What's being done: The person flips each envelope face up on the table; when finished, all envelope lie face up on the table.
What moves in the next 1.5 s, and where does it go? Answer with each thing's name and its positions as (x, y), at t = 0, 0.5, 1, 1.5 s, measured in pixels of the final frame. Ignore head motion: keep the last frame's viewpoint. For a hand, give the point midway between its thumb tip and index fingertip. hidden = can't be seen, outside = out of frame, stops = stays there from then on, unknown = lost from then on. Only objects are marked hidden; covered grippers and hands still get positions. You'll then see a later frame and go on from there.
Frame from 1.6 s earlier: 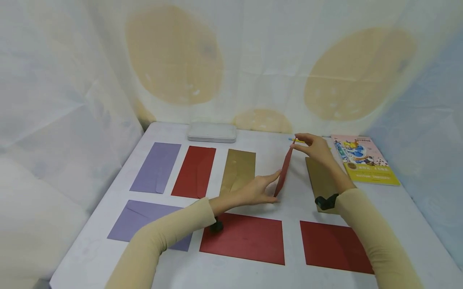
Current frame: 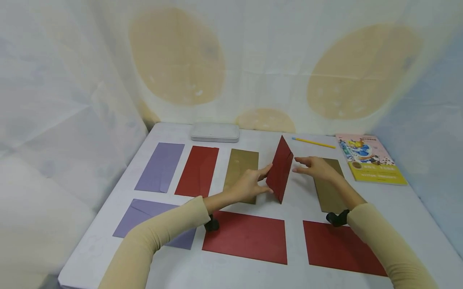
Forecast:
red envelope: (280, 169) (286, 173) (286, 177) (286, 177)
left hand: (274, 178) (277, 187) (274, 195) (278, 196)
right hand: (295, 164) (295, 172) (295, 177) (300, 173)

